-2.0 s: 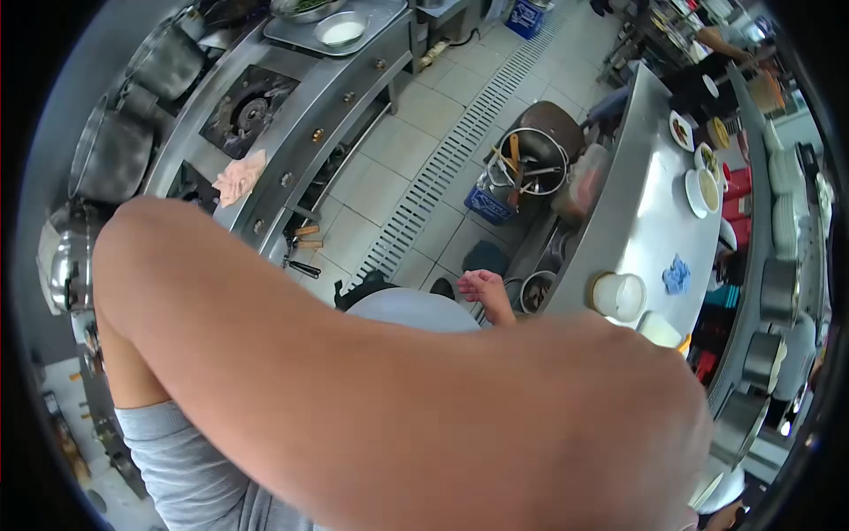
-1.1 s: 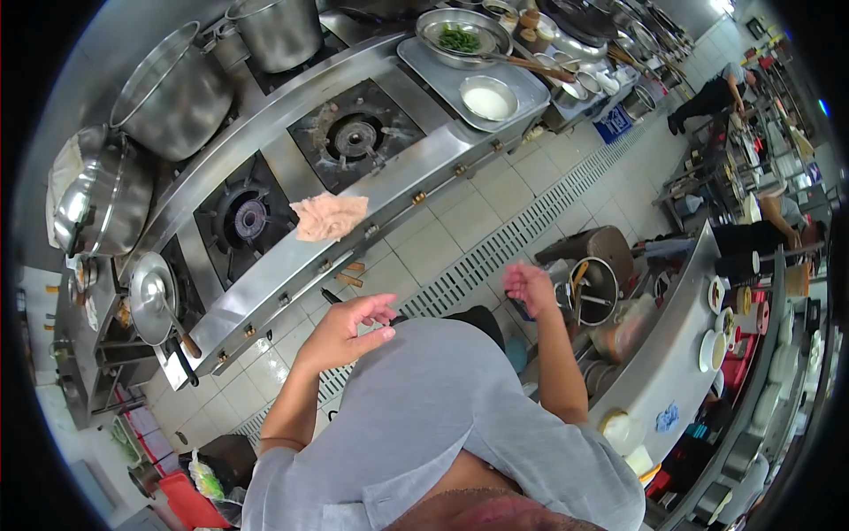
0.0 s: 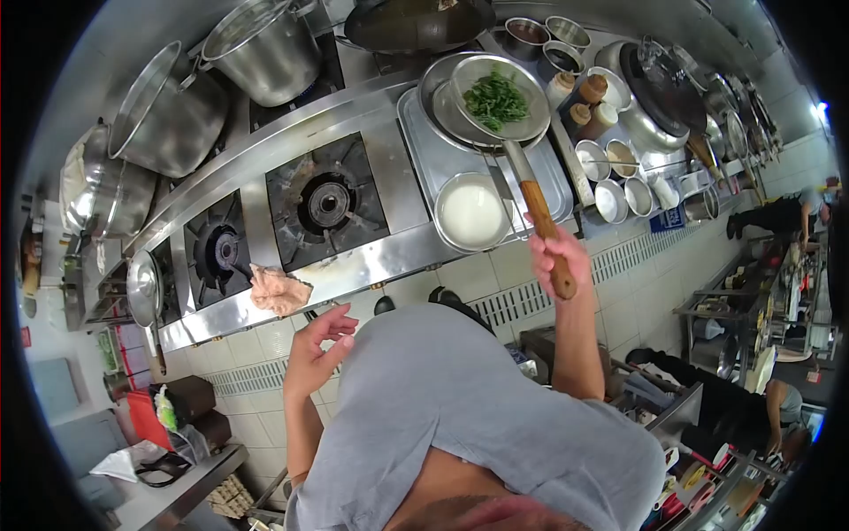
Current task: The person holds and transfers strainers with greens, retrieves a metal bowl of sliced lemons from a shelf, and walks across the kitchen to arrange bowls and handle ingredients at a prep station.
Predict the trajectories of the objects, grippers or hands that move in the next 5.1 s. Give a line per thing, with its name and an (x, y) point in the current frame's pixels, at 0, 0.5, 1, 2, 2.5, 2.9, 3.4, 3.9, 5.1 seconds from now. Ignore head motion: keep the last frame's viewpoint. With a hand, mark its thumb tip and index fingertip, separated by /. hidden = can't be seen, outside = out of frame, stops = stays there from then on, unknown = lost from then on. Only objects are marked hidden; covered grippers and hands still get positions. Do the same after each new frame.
wooden-handled mesh strainer: (499, 101) (514, 88) (504, 94) (494, 98) (506, 79) (525, 83) (548, 82) (558, 82) (533, 60)
metal-handled fine mesh skimmer: (475, 133) (475, 133) (475, 133) (475, 133) (475, 133) (475, 133) (477, 105) (469, 85) (479, 108)
bunch of chopped greens: (496, 100) (511, 87) (503, 91) (491, 97) (506, 75) (525, 80) (548, 79) (558, 79) (486, 101)
left hand: (352, 340)/(347, 308) (345, 323)/(344, 290) (336, 324)/(336, 294) (329, 319)/(330, 290) (329, 318)/(334, 290) (408, 265)/(421, 248) (469, 208)/(481, 198) (414, 200)/(425, 191) (430, 202)/(449, 197)
right hand: (546, 237)/(528, 216) (552, 242)/(534, 216) (539, 248)/(528, 222) (543, 233)/(526, 209) (550, 234)/(534, 208) (545, 235)/(537, 210) (567, 250)/(558, 221) (577, 257)/(569, 223) (562, 258)/(573, 218)

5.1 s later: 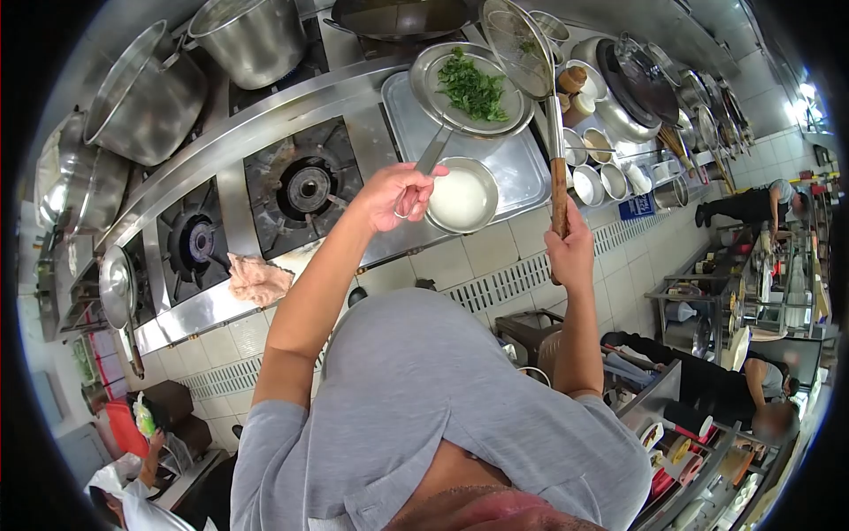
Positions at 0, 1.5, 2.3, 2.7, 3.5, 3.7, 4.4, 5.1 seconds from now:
wooden-handled mesh strainer: (520, 50) (522, 44) (538, 38) (548, 51) (608, 72) (553, 75) (476, 89) (516, 81)
metal-handled fine mesh skimmer: (467, 93) (465, 101) (465, 101) (468, 98) (449, 23) (415, 38) (360, 93) (340, 122)
bunch of chopped greens: (472, 88) (469, 97) (469, 97) (468, 93) (455, 19) (420, 30) (362, 83) (342, 114)
left hand: (429, 177)/(445, 174) (483, 41)/(485, 25) (495, 59)/(484, 43) (450, 147)/(456, 154) (359, 133)/(382, 121) (311, 178)/(339, 157) (291, 247)/(309, 221) (297, 260)/(310, 237)
right hand: (553, 233)/(563, 196) (559, 235)/(560, 194) (573, 212)/(576, 177) (573, 214)/(574, 179) (596, 255)/(599, 223) (570, 251)/(568, 219) (531, 213)/(527, 203) (548, 217)/(548, 207)

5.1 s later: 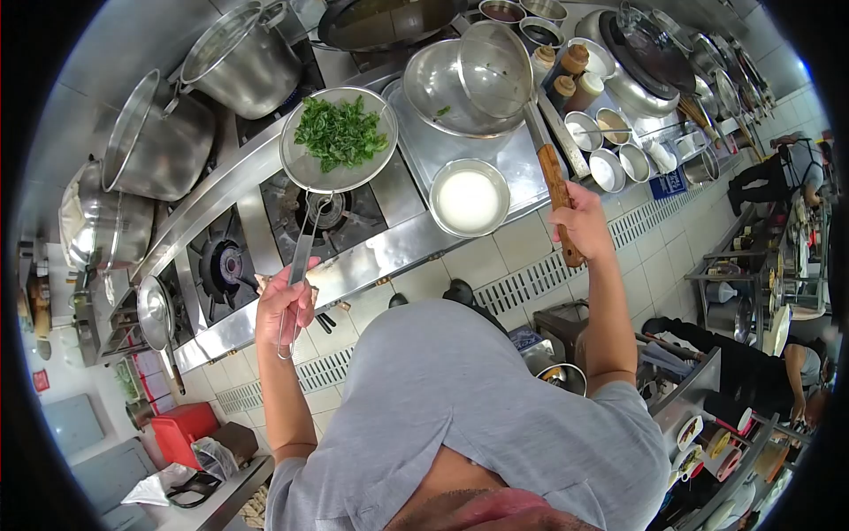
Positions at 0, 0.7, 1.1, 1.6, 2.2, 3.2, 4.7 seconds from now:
wooden-handled mesh strainer: (497, 73) (465, 85) (460, 84) (430, 72) (486, 82) (477, 70) (461, 85)
metal-handled fine mesh skimmer: (338, 141) (357, 142) (365, 138) (359, 134) (362, 134) (358, 130) (311, 139)
bunch of chopped greens: (340, 133) (358, 134) (368, 130) (361, 125) (363, 126) (359, 122) (313, 131)
left hand: (300, 285)/(313, 260) (318, 273)/(331, 252) (325, 256)/(338, 238) (319, 255)/(334, 236) (320, 253)/(334, 235) (314, 249)/(329, 230) (279, 283)/(291, 258)
right hand: (552, 214)/(552, 204) (541, 194)/(532, 186) (568, 213)/(550, 198) (554, 249)/(537, 214) (544, 213)/(542, 205) (560, 219)/(548, 198) (551, 231)/(552, 181)

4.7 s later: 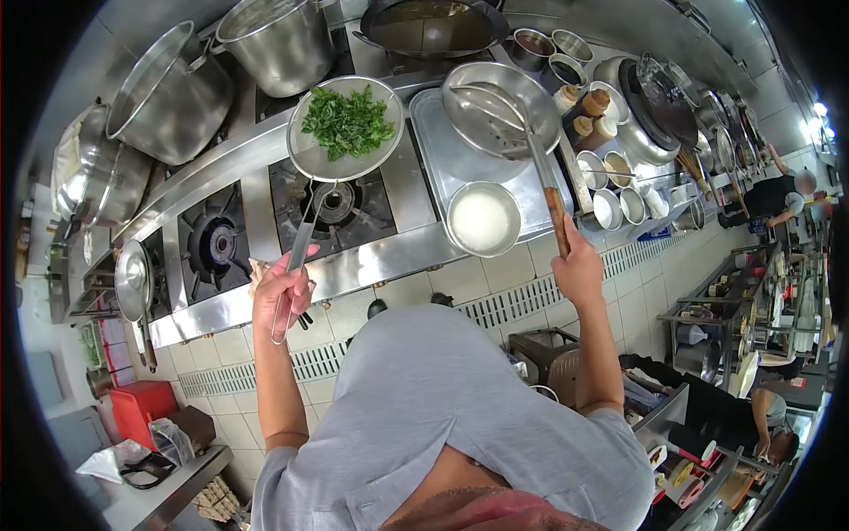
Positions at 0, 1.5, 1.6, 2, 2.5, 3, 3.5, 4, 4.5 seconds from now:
wooden-handled mesh strainer: (496, 109) (516, 148) (522, 155) stops
metal-handled fine mesh skimmer: (346, 130) (487, 115) (496, 111) (499, 119) (504, 117) (497, 127) stops
bunch of chopped greens: (348, 122) (478, 115) (485, 110) (492, 118) stops
left hand: (297, 271)/(312, 247) (421, 226)/(437, 211) (438, 213)/(451, 201) (470, 186)/(476, 182) (474, 175)/(486, 186) (432, 194)/(461, 223) (461, 280)/(476, 299) (445, 335)/(463, 340) (452, 355)/(464, 361)
right hand: (563, 259)/(570, 214) (569, 212)/(551, 204) (571, 211)/(554, 205) (572, 230)/(541, 234) (559, 262)/(536, 268) (537, 357)/(519, 353) (440, 482)/(433, 472) outside outside

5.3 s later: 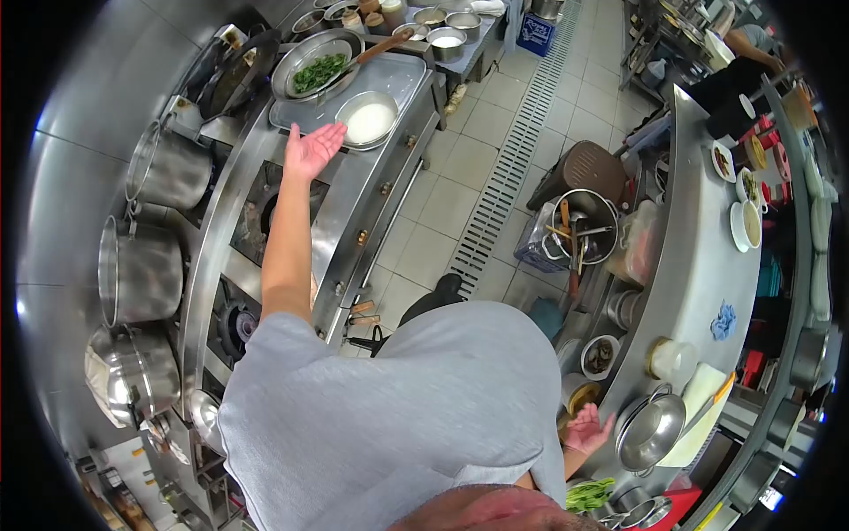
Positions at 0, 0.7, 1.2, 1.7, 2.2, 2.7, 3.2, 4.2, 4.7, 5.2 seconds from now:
metal-handled fine mesh skimmer: (320, 72) (303, 58) (361, 0) (687, 142) (698, 418) (691, 442) (719, 401) (719, 385) (719, 384) (727, 314)
bunch of chopped greens: (320, 73) (302, 59) (357, 1) (711, 176) (699, 416) (647, 450) (647, 450) (644, 439) (641, 450) (640, 434)
left hand: (296, 122)/(332, 123) (300, 103)/(313, 96) (308, 101)/(331, 90) (528, 211)/(552, 205) (619, 398)/(624, 396) (621, 395)/(636, 393) (626, 387)/(633, 384) (614, 376)/(623, 368) (605, 376)/(612, 370) (569, 345)/(584, 338)
right hand: (615, 415)/(595, 407) (604, 363)/(583, 362) (597, 366)/(577, 365) (578, 397)/(559, 393) (556, 428)/(539, 421) (556, 434)/(539, 426) (626, 460)/(615, 460) (616, 471)/(613, 469) (619, 472)/(614, 470) (594, 430)/(581, 438)

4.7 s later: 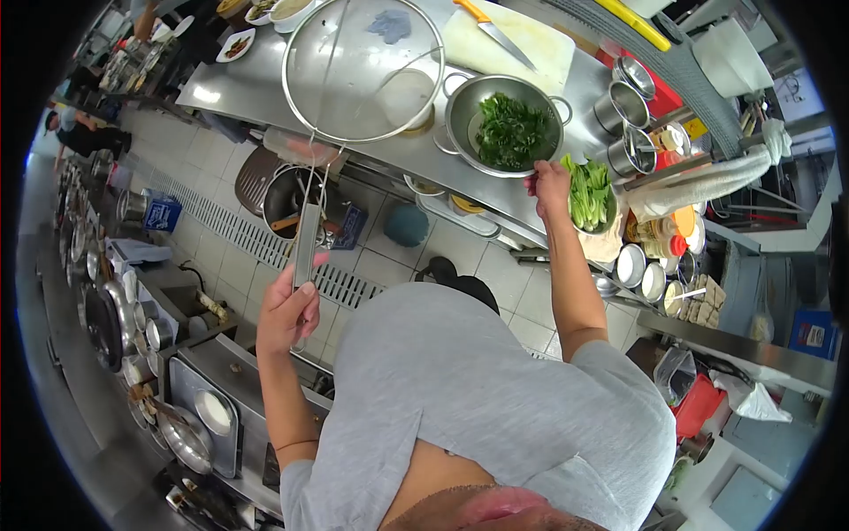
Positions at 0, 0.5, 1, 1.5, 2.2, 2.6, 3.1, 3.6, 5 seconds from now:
metal-handled fine mesh skimmer: (363, 68) (213, 149) (112, 436) (170, 452) (181, 441) (181, 441) (181, 441) (181, 441) hidden
bunch of chopped greens: (511, 131) (492, 133) stops
left hand: (310, 285)/(322, 258) (272, 339)/(281, 308) (199, 475)/(188, 455) (197, 457)/(188, 445) (203, 465)/(208, 437) (232, 407)/(247, 397) (391, 239)/(392, 227) (344, 248)/(346, 239) (311, 202)/(323, 183)
right hand: (538, 161)/(535, 168) (466, 211)/(478, 225) (373, 241)/(386, 244) (356, 282)/(368, 282) (399, 270)/(411, 274) (414, 250)/(424, 257) (426, 211)/(425, 202) outside (459, 257)/(465, 268)

